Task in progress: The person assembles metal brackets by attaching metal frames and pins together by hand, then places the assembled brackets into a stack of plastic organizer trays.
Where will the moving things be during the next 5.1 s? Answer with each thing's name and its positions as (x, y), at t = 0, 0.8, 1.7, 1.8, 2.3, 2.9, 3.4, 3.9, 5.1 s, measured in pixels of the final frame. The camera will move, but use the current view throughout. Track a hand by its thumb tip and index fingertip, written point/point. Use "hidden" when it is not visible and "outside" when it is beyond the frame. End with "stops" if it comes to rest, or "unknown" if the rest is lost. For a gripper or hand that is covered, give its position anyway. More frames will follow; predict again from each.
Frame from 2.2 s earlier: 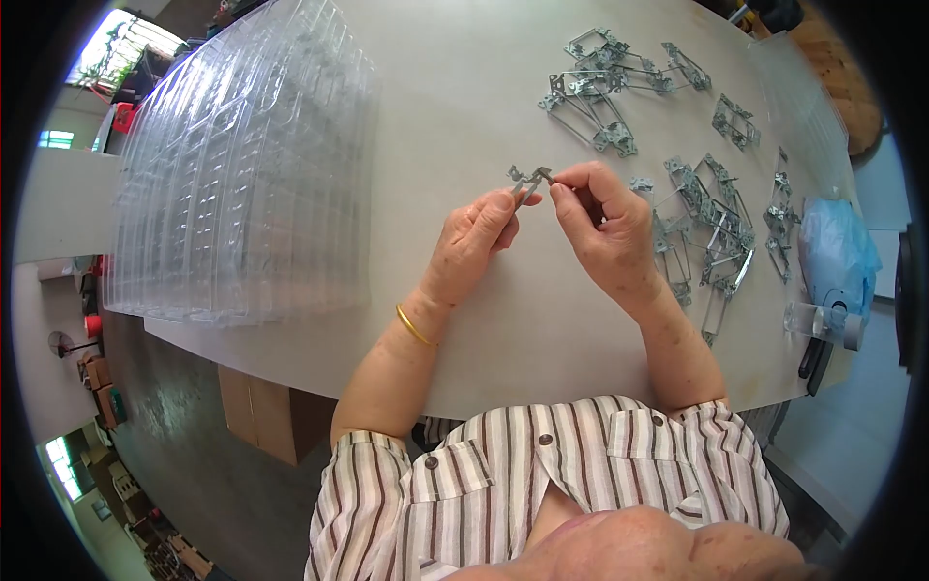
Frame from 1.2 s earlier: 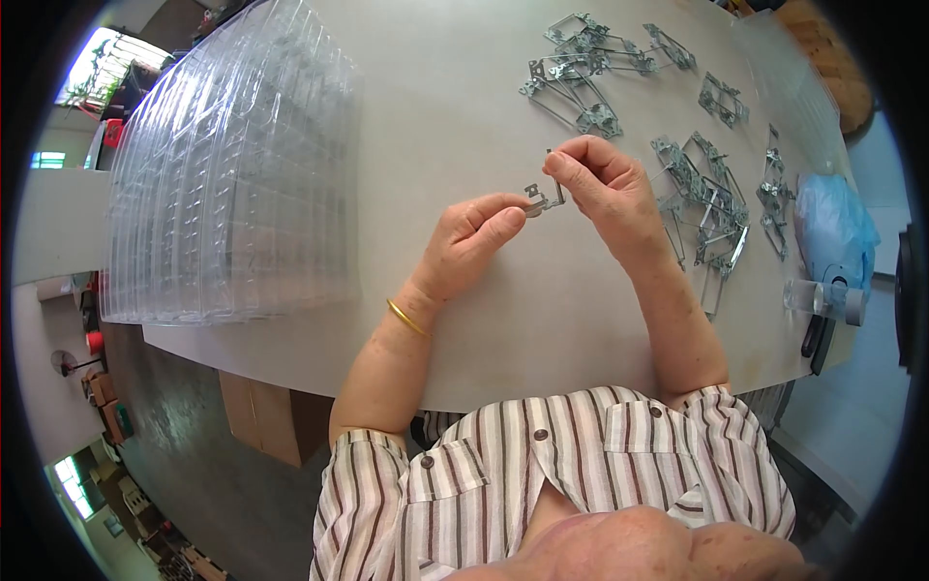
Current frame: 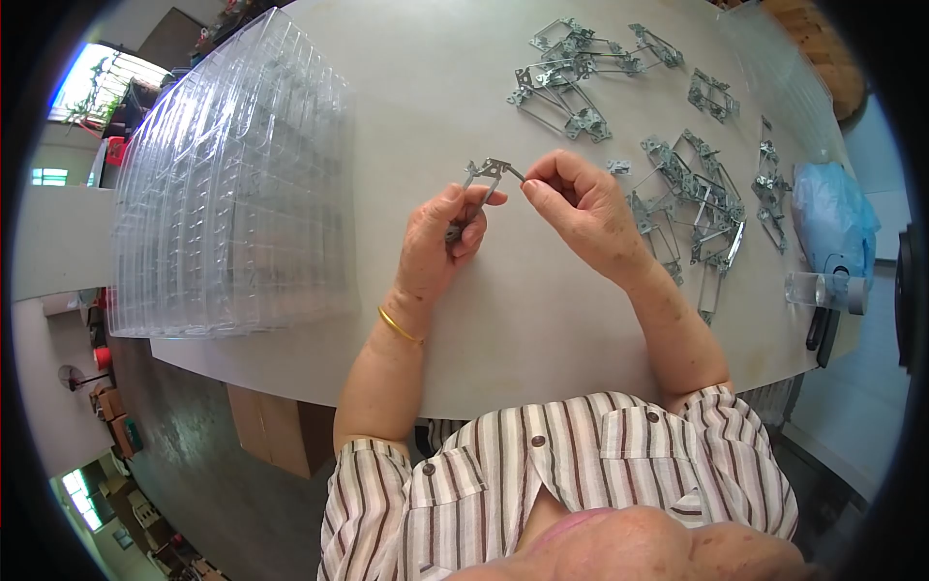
metal bracket frame: (476, 195) (497, 195) (477, 196) (478, 195) (498, 192) (502, 197) (482, 192) (482, 212) (513, 222)
thin metal pin tool: (518, 176) (515, 173) (525, 167) (514, 177) (508, 179) (523, 187) (526, 189) (531, 165) (515, 197)
left hand: (450, 184)/(499, 198) (475, 198)/(506, 207) (452, 184)/(500, 196) (454, 185)/(498, 198) (476, 196)/(509, 204) (479, 194)/(506, 198) (476, 214)/(484, 158) (475, 210)/(500, 184) (512, 236)/(519, 223)
right hand: (532, 188)/(533, 191) (528, 179)/(519, 178) (532, 179)/(529, 184) (526, 186)/(519, 188) (521, 191)/(526, 202) (533, 195)/(531, 190) (536, 179)/(531, 183) (543, 178)/(540, 185) (531, 202)/(526, 210)

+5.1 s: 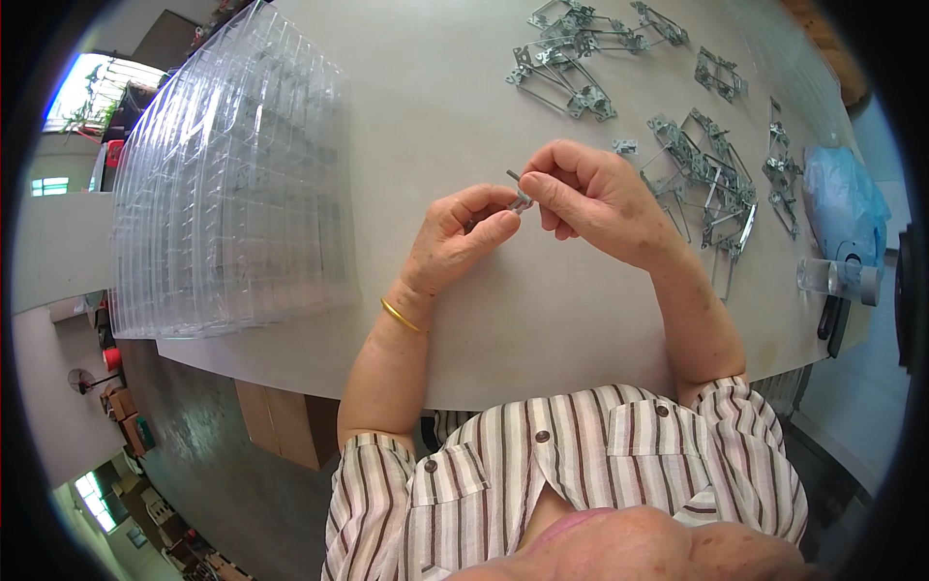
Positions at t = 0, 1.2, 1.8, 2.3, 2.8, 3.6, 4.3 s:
metal bracket frame: (515, 205) (481, 195) (498, 191) (527, 215) (489, 203) (492, 197) (501, 183)
thin metal pin tool: (515, 177) (516, 164) (517, 169) (541, 196) (546, 140) (515, 177) (533, 170)
left hand: (514, 219)/(522, 205) (458, 180)/(503, 184) (481, 193)/(511, 195) (509, 225)/(527, 220) (477, 189)/(511, 198) (484, 188)/(511, 190) (493, 194)/(508, 188)
right hand: (532, 182)/(527, 191) (533, 175)/(532, 178) (531, 170)/(523, 171) (533, 176)/(541, 203) (551, 148)/(548, 162) (529, 184)/(531, 197) (552, 185)/(546, 190)

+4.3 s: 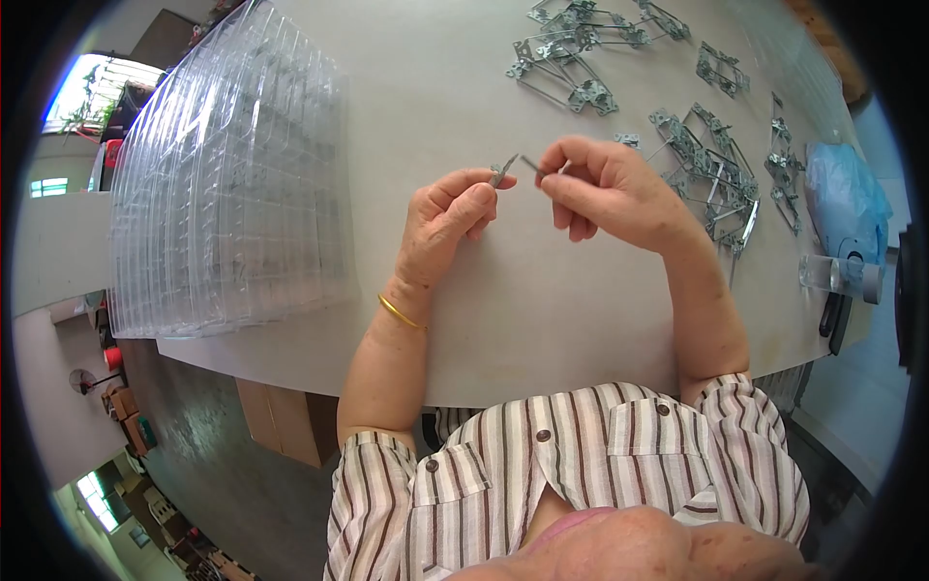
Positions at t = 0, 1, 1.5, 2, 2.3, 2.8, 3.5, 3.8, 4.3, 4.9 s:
metal bracket frame: (498, 177) (514, 175) (505, 155) (489, 151) (279, 276) (77, 329) (111, 253) (112, 250) (113, 249) hidden
thin metal pin tool: (531, 164) (551, 109) (566, 101) (530, 137) (513, 151) (517, 149) (521, 148) (518, 149) stops
left hand: (490, 189)/(505, 182) (475, 178)/(487, 174) (462, 165)/(473, 171) (438, 175)/(446, 181) (214, 351)/(211, 354) (80, 356)/(85, 363) (108, 283)/(109, 289) (110, 280)/(111, 286) (120, 279)/(122, 287) (75, 318)/(77, 320)
right hand: (550, 179)/(544, 184) (554, 124)/(546, 124) (568, 110)/(555, 117) (528, 145)/(526, 155) (518, 162)/(517, 171) (522, 161)/(522, 168) (523, 158)/(527, 166) (521, 159)/(523, 168) stops

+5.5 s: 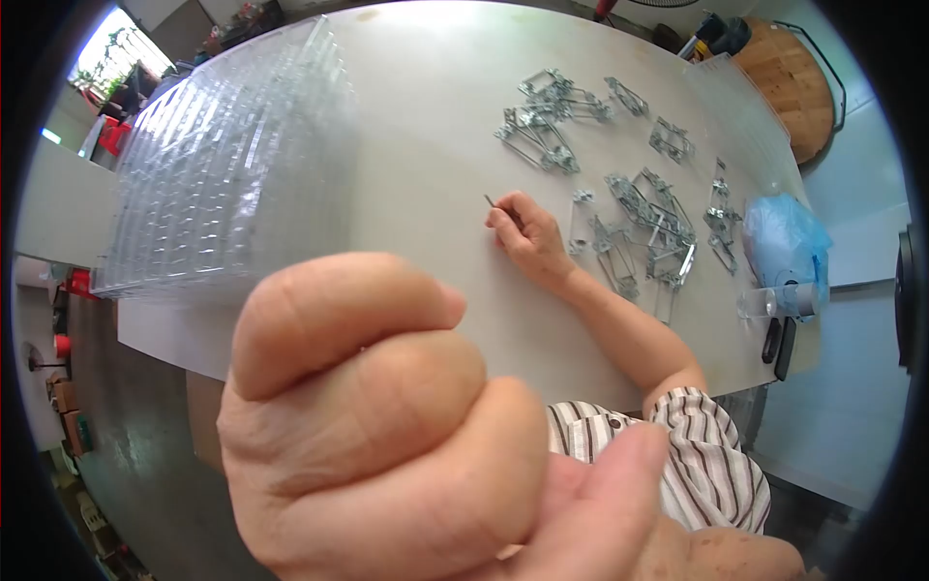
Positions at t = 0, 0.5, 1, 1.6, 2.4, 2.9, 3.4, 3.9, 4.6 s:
thin metal pin tool: (492, 203) (488, 208) (490, 208) (491, 208) (490, 208) (489, 207) (489, 208) (489, 208) (485, 335)
left hand: (606, 497)/(674, 460) (708, 469)/(715, 387) (667, 446)/(612, 425) (748, 430)/(691, 425) (753, 401)/(695, 393) unknown
right hand: (494, 215)/(496, 216) (493, 222)/(496, 221) (496, 222)/(500, 220) (496, 221)/(501, 221) (494, 221)/(500, 221) (494, 222)/(500, 221) (494, 219)/(499, 220) (494, 219)/(500, 220) (499, 344)/(499, 336)

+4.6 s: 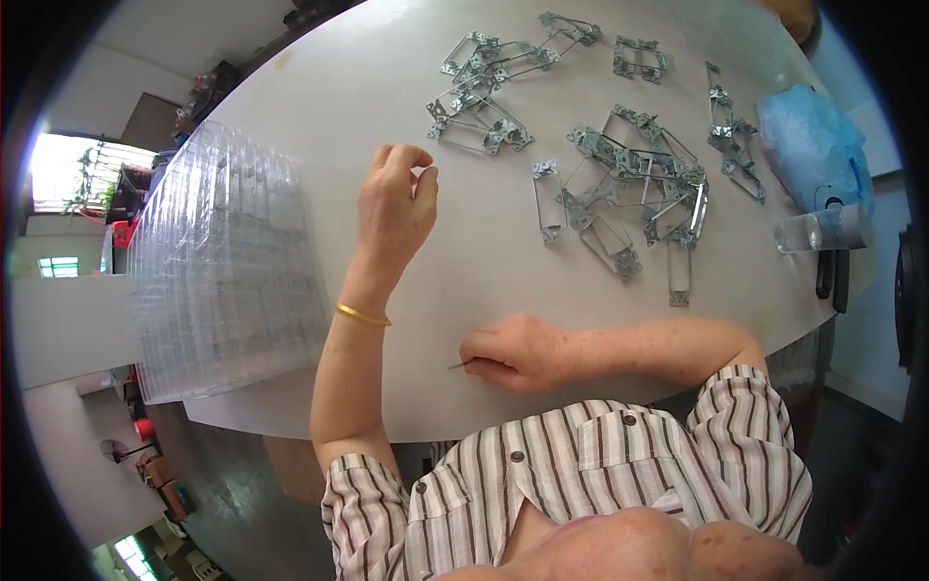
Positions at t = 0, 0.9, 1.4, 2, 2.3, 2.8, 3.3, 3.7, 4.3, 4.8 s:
thin metal pin tool: (460, 365) (456, 359) (457, 359) (458, 357) (457, 356) (467, 281) (478, 223) (490, 231) (484, 252) (502, 222)
metal bracket frame: (469, 122) (473, 119) (486, 106) (487, 111) (476, 135) (437, 232) (461, 255) (472, 252) (465, 271) (468, 238)
left hand: (429, 171)/(426, 163) (440, 102)/(438, 94) (460, 115)/(461, 113) (463, 138)/(461, 135) (451, 162)/(455, 160) (402, 249)/(412, 241) (418, 277)/(429, 273) (433, 268)/(441, 255) (439, 261)/(460, 274) (447, 233)/(466, 225)
right hand: (477, 370)/(476, 362) (473, 366)/(474, 358) (475, 368)/(473, 360) (475, 365)/(475, 357) (474, 363)/(472, 354) (485, 294)/(478, 284) (490, 238)/(486, 233) (508, 234)/(501, 234) (495, 259)/(491, 249) (512, 240)/(507, 237)

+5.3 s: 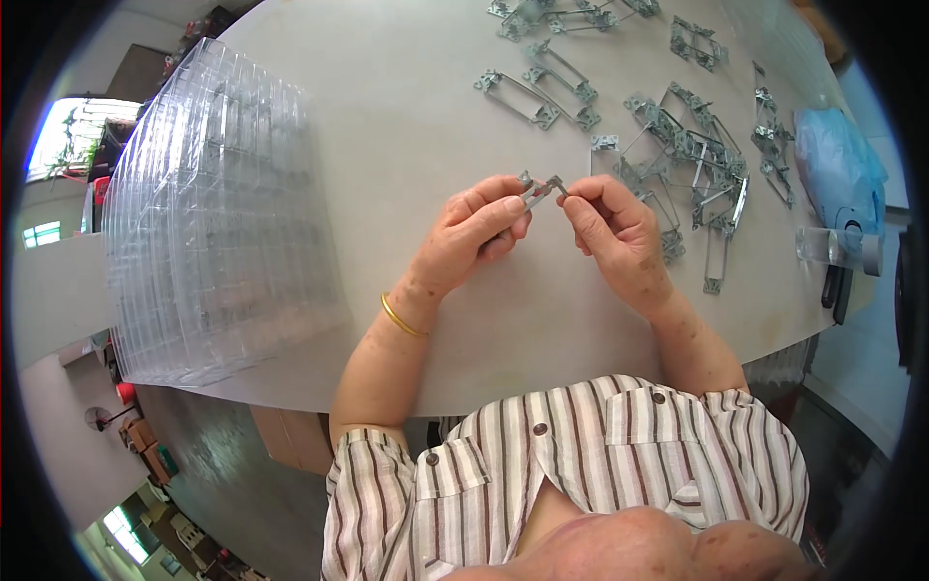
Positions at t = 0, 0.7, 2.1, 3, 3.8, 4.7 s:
thin metal pin tool: (563, 190) (558, 195) (554, 199) (590, 212) (542, 202) (580, 170)
metal bracket frame: (525, 200) (522, 222) (519, 201) (539, 222) (533, 231) (520, 204)
left hand: (510, 199)/(535, 189) (533, 235)/(541, 208) (503, 208)/(531, 198) (521, 228)/(542, 224) (535, 253)/(550, 213) (519, 233)/(510, 173)
right hand: (569, 207)/(567, 206) (568, 206)/(556, 207) (563, 212)/(558, 201) (603, 186)/(601, 189) (563, 219)/(561, 212) (578, 191)/(578, 189)

